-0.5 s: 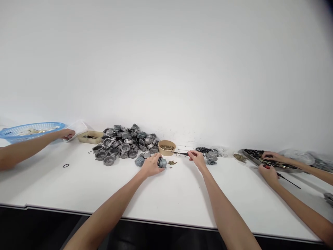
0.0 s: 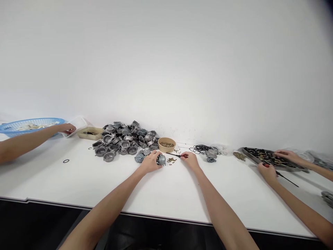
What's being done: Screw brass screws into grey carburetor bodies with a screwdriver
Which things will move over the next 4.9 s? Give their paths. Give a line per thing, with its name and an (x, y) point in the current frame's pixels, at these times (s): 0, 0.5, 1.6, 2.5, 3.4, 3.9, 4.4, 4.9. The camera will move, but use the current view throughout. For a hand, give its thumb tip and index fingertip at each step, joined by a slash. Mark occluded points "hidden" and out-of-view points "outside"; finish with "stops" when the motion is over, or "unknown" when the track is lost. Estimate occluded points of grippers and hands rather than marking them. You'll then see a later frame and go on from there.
grey carburetor assembly: (161, 160) (164, 156) (216, 164) stops
left hand: (161, 166)/(162, 156) (164, 160)/(167, 151) (171, 174)/(173, 173) (173, 170)/(173, 157) (167, 161)/(169, 159) (170, 161)/(174, 158) (170, 162)/(174, 160) (170, 161)/(172, 161)
right hand: (182, 156)/(181, 156) (162, 159)/(163, 147) (212, 164)/(216, 157) (214, 144)/(220, 144) (176, 158)/(174, 158) (176, 161)/(174, 159) (174, 161)/(172, 160) (173, 161)/(171, 161)

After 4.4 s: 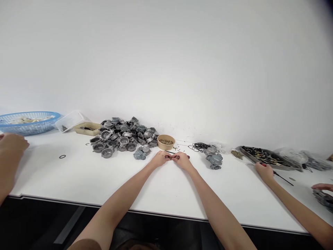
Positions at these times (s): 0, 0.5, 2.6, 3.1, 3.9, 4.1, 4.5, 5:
left hand: (169, 159)/(173, 157) (169, 159)/(171, 158) (103, 154)/(108, 153) (167, 156)/(166, 154) (169, 159)/(171, 157) (168, 160)/(170, 156) (162, 155)/(165, 151) (149, 149)/(148, 142)

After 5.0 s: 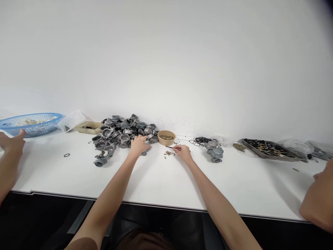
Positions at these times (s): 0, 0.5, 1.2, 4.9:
grey carburetor body: (101, 159) (106, 155) (170, 160) (166, 161)
left hand: (150, 146)/(148, 138) (109, 157)/(108, 151) (170, 168)/(176, 161) (144, 142)/(146, 142)
right hand: (174, 149)/(173, 150) (173, 148)/(173, 150) (175, 150)/(174, 150) (162, 224)/(159, 204)

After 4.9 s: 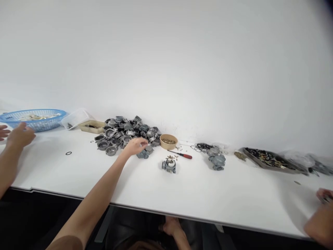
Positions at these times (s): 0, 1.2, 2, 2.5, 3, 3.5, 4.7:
grey carburetor bowl cover: (143, 154) (170, 150) (173, 148) (174, 155) (170, 161) stops
left hand: (147, 144)/(148, 144) (169, 156)/(174, 149) (174, 155)/(171, 142) (168, 168)/(171, 155) (162, 165)/(170, 155) (161, 156)/(165, 155) (160, 153)/(162, 153)
right hand: (160, 230)/(157, 209) (182, 147)/(180, 149) (179, 145)/(177, 147) (178, 149)/(174, 151) (173, 155)/(171, 158) (177, 158)/(177, 159) (180, 151)/(182, 151)

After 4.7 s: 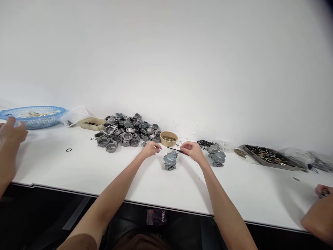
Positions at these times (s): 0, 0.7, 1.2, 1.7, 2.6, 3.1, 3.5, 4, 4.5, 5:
red-handled screwdriver: (178, 150) (178, 150) (178, 150) (178, 150) (178, 150) (180, 151) (181, 150) (192, 139) (191, 148) (191, 149)
left hand: (160, 151)/(162, 150) (167, 155)/(166, 154) (167, 157)/(166, 155) (167, 159)/(165, 155) (174, 167)/(177, 153) (172, 168)/(179, 153) (174, 169)/(180, 153) (174, 170)/(179, 153) (174, 168)/(174, 159) (174, 164)/(172, 160)
right hand: (180, 148)/(181, 148) (177, 160)/(178, 159) (176, 161)/(177, 159) (176, 160)/(177, 159) (178, 152)/(178, 154) (185, 155)/(182, 151) (185, 153)/(183, 150) (196, 139)/(198, 136) (201, 140)/(202, 138) (197, 140)/(200, 137)

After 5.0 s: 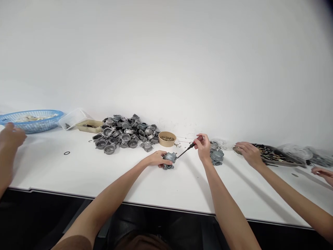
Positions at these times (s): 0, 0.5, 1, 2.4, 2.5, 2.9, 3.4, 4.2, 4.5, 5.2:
right hand: (195, 139)/(198, 136) (191, 140)/(192, 137) (220, 154)/(219, 153) (191, 140)/(191, 137) (191, 140)/(192, 136) (192, 140)/(192, 136) (186, 143)/(185, 138) (190, 139)/(191, 135) stops

